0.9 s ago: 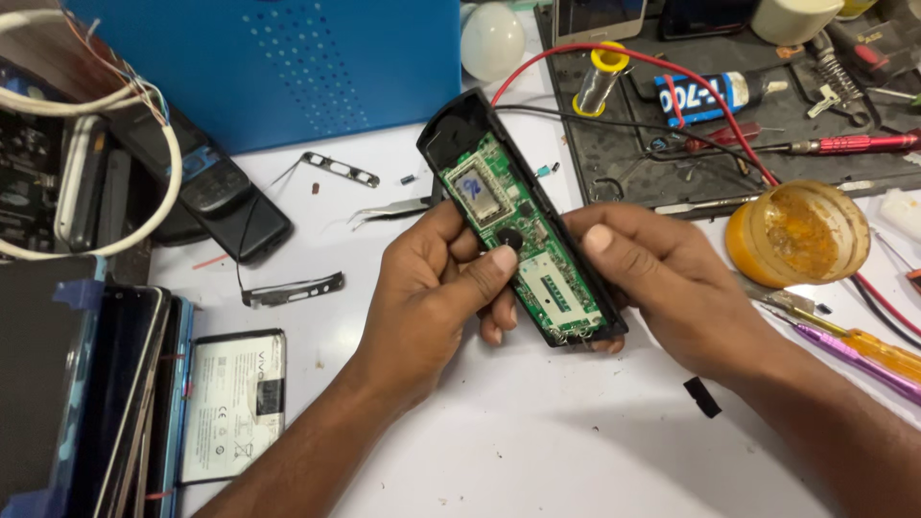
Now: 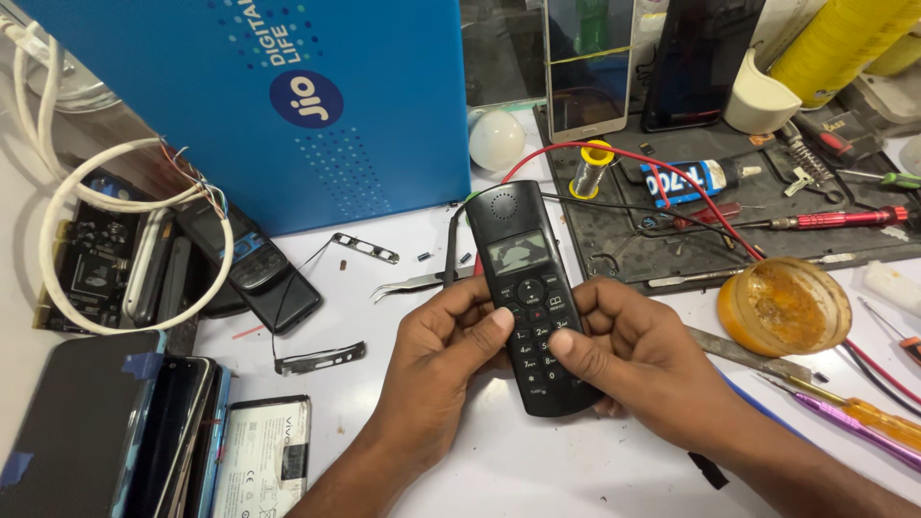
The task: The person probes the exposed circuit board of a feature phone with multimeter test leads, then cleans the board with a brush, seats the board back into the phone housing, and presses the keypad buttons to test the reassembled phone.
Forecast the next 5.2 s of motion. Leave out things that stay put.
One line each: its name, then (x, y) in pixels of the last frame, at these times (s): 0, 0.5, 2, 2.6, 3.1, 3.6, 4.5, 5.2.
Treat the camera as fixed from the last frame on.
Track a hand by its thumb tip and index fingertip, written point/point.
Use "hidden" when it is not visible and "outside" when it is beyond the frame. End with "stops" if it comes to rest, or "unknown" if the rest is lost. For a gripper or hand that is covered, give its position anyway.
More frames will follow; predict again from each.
black keypad phone handset: (532, 299) (539, 305) (539, 318) (545, 325) (543, 328) (546, 317) (551, 304) (550, 301)
left hand: (504, 315)/(525, 293) (511, 325)/(530, 300) (504, 316)/(528, 304) (510, 310)/(534, 310) (507, 311)/(528, 309) (510, 311)/(526, 304) (537, 349)/(541, 284) (530, 345)/(539, 284)
right hand: (563, 337)/(555, 333) (579, 317)/(567, 347) (576, 334)/(559, 336) (583, 323)/(568, 344) (581, 321)/(564, 345) (587, 311)/(572, 338) (588, 302)/(583, 336) (575, 332)/(561, 315)

